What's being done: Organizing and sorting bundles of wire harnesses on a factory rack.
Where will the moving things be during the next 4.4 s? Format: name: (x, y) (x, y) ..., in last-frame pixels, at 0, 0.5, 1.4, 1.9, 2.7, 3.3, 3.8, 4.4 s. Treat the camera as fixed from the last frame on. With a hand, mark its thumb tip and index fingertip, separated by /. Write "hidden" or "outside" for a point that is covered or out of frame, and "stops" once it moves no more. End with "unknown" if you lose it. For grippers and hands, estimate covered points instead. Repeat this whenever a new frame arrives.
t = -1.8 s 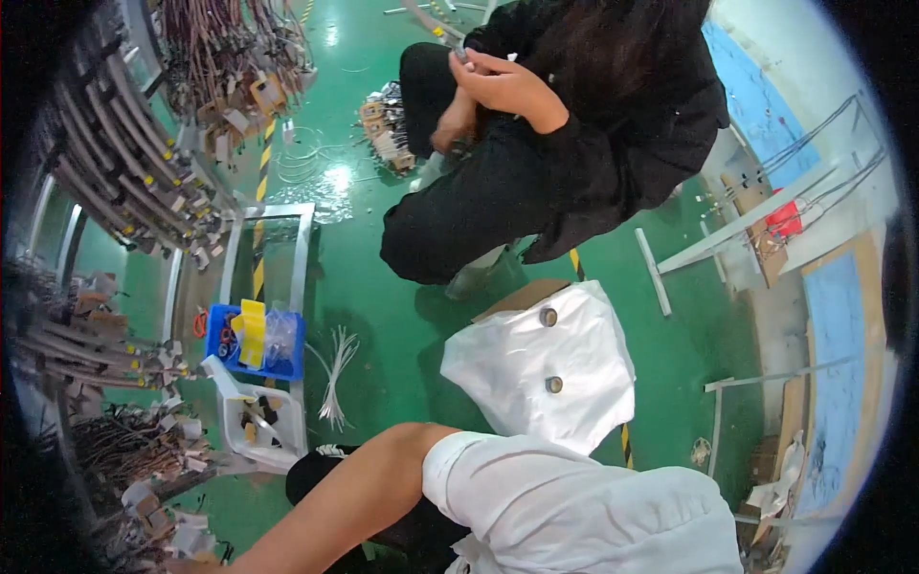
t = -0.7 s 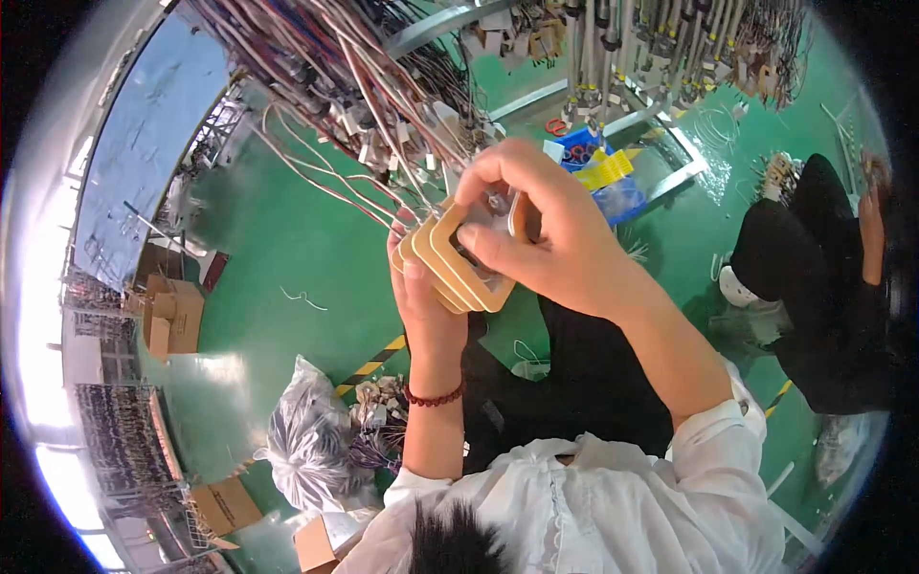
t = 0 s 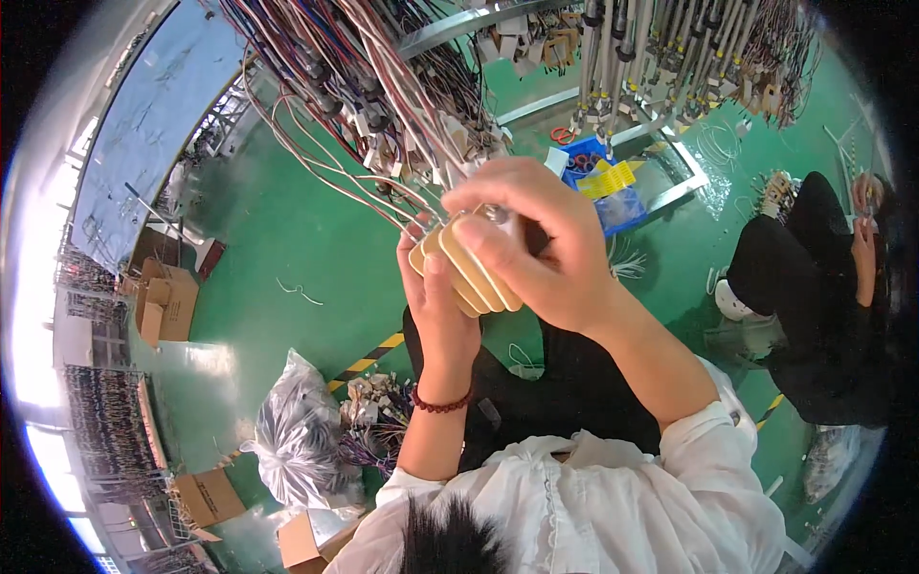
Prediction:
bunch of wired white connector boxes with tan foam rims: (467, 263) (463, 288) (466, 383) (439, 322) (471, 291) (466, 312) (459, 284) (483, 276)
left hand: (426, 251)/(421, 217) (443, 301)/(372, 255) (367, 324)/(434, 270) (347, 268)/(404, 232) (506, 309)/(386, 217) (447, 312)/(437, 234) (445, 284)/(431, 225) (498, 306)/(440, 242)
right hand: (475, 225)/(471, 196) (508, 225)/(455, 231) (497, 318)/(475, 343) (439, 229)/(419, 263) (450, 276)/(429, 227) (532, 351)/(503, 355) (506, 332)/(508, 326) (523, 323)/(529, 318)

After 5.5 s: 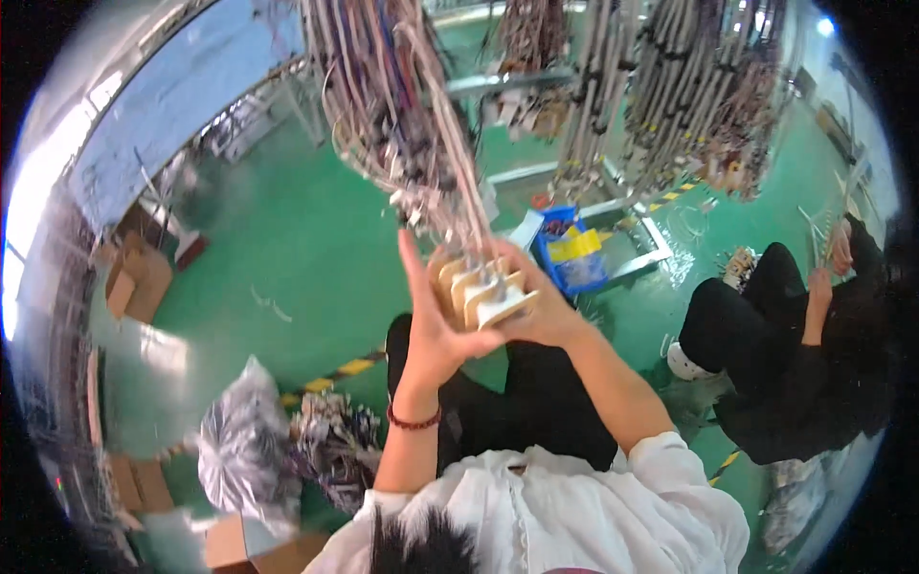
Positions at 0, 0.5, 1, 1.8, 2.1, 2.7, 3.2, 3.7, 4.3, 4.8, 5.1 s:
bunch of wired white connector boxes with tan foam rims: (480, 288) (458, 296) (443, 318) (400, 327) (378, 332) (338, 347) (341, 382) (364, 365) (407, 332) stops
single wired white connector box with tan foam rim: hidden hidden hidden (495, 276) (495, 276) (444, 305) (477, 325) (505, 342) (525, 360) (520, 341) (526, 304)
left hand: (509, 343)/(407, 237) (484, 336)/(424, 255) (410, 242)/(432, 211) (381, 250)/(411, 244) (384, 253)/(397, 237) (323, 250)/(330, 238) (319, 269)/(327, 256) (338, 262)/(336, 258) (369, 241)/(370, 245) stops
right hand: (486, 337)/(480, 246) (464, 340)/(453, 249) (440, 342)/(443, 267) (385, 359)/(425, 279) (371, 371)/(398, 283) (418, 361)/(423, 307) (381, 301)/(379, 290) (449, 309)/(430, 314) (459, 323)/(443, 323) (465, 366)/(472, 319) (485, 331)/(495, 272)

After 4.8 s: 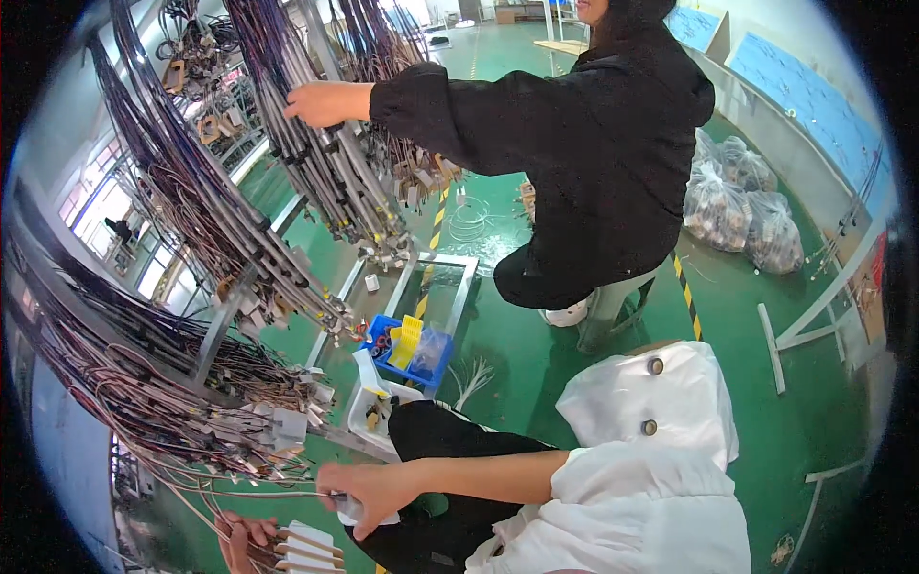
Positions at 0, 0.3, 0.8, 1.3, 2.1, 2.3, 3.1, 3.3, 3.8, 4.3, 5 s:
bunch of wired white connector boxes with tan foam rims: (309, 551) (305, 556) (303, 556) (303, 562) (296, 570) (298, 571) outside outside (346, 563) (359, 532) (352, 573)
single wired white connector box with tan foam rim: (359, 509) (339, 486) (352, 475) (356, 478) (374, 423) (377, 413) (445, 357) (407, 482) (431, 561) outside outside
left hand: (235, 522)/(240, 525) (232, 527)/(240, 528) (225, 534)/(241, 539) (224, 535)/(240, 536) (224, 533)/(236, 538) (227, 524)/(241, 533) (176, 570)/outside (226, 573)/outside (268, 517)/(278, 527) (292, 483)/(285, 483) (266, 523)/(299, 531)
right hand: (368, 537)/(339, 508) (354, 508)/(319, 471) (329, 448)/(314, 455) (336, 445)/(322, 465) (365, 382)/(348, 398) (360, 375)/(347, 396) (424, 307)/(410, 336) (397, 451)/(376, 459) (429, 535)/(365, 542) (210, 534)/(241, 535) (183, 451)/(170, 453)

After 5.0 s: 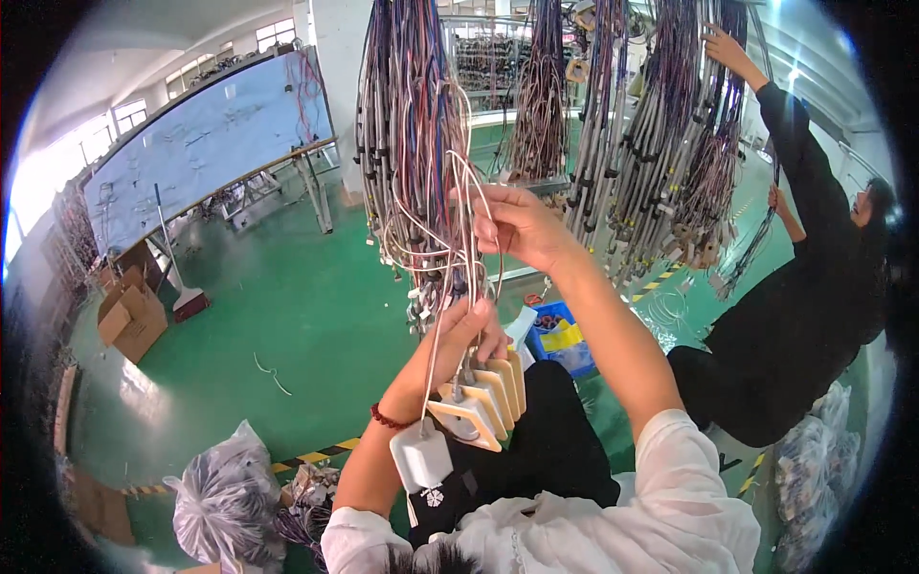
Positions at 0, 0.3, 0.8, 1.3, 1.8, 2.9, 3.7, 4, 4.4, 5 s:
bunch of wired white connector boxes with tan foam rims: (482, 397) (484, 399) (486, 397) (470, 403) (470, 390) (422, 385) (348, 392) (306, 413) (352, 456) (372, 454)
single wired white connector box with tan foam rim: (421, 456) (423, 454) (422, 451) (423, 269) (403, 270) (588, 277) hidden hidden hidden hidden
left hand: (483, 302)/(489, 333) (480, 297)/(486, 337) (469, 296)/(483, 329) (430, 291)/(446, 325) (457, 295)/(461, 321) (389, 296)/(396, 325) (287, 279)/(301, 315) (238, 282)/(256, 326) (287, 323)/(306, 366) (320, 341)/(335, 382)
right hand: (481, 204)/(453, 196) (462, 229)/(431, 220) (459, 220)/(443, 234) (553, 158)/(541, 160) (499, 268)/(489, 275) (601, 156)/(587, 166) (632, 199)/(621, 201) (685, 164)/(677, 164) (614, 180)/(615, 190) (462, 165)/(466, 140)

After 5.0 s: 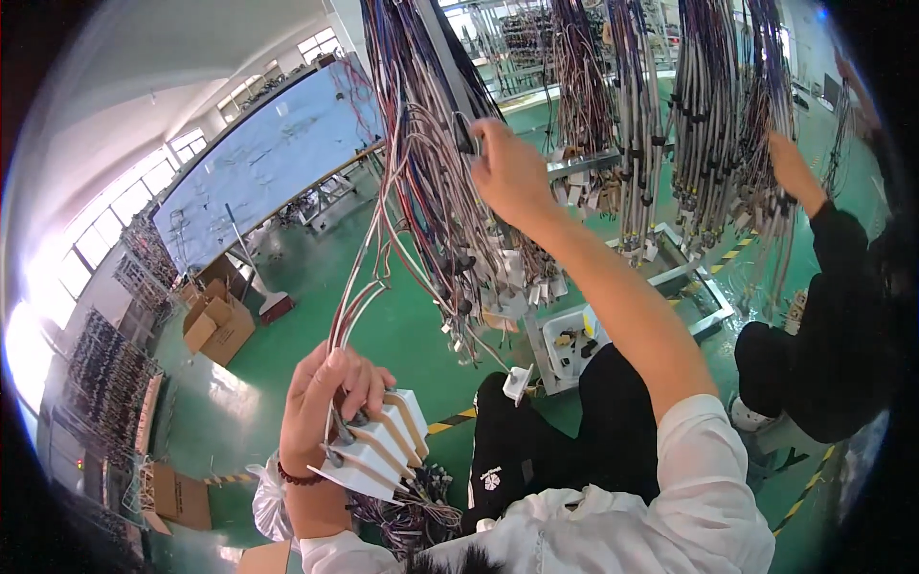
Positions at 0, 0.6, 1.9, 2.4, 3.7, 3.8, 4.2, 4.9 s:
bunch of wired white connector boxes with tan foam rims: (373, 445) (394, 407) (310, 440) (296, 454) (494, 402) (496, 398) (507, 377) (507, 374)
left hand: (329, 348)/(347, 382) (377, 313)/(386, 342) (213, 345)/(240, 385) (193, 349)/(218, 390) (445, 315)/(449, 342) (448, 312)/(452, 338) (464, 300)/(466, 326) (466, 304)/(473, 332)
right hand: (480, 157)/(478, 132) (410, 83)/(422, 98) (402, 212)/(409, 199) (461, 167)/(464, 142) (588, 378)/(591, 375) (588, 377)/(590, 374) (591, 373)/(592, 372) (596, 373)/(597, 373)

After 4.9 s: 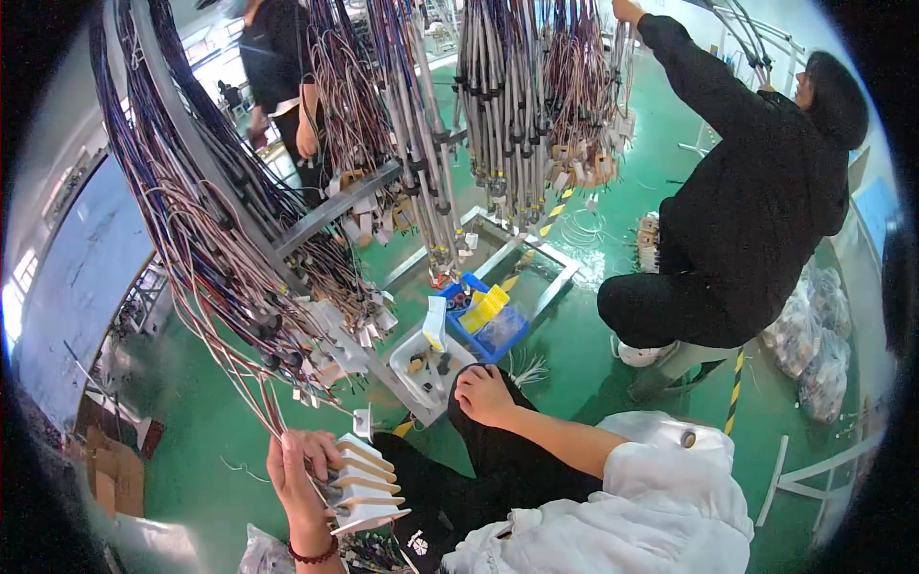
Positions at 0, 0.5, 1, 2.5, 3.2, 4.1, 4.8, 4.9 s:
bunch of wired white connector boxes with tan foam rims: (365, 484) (367, 481) (387, 454) (386, 463) (340, 528) outside outside outside
small cluster of pinkish wires with white and tan connectors: hidden hidden hidden hidden hidden (352, 487) (347, 403) (353, 373)
left hand: (285, 432)/(308, 454) (283, 424)/(300, 443) (297, 400)/(316, 429) (302, 397)/(319, 423) (246, 459)/(274, 479) (180, 556)/outside unknown
right hand: (463, 398)/(464, 398) (462, 403)/(462, 400) (458, 397)/(461, 393) (458, 400)/(459, 396) (337, 376)/(328, 370) (366, 446)/(360, 452) (241, 222)/(240, 221) (240, 202)/(239, 199)

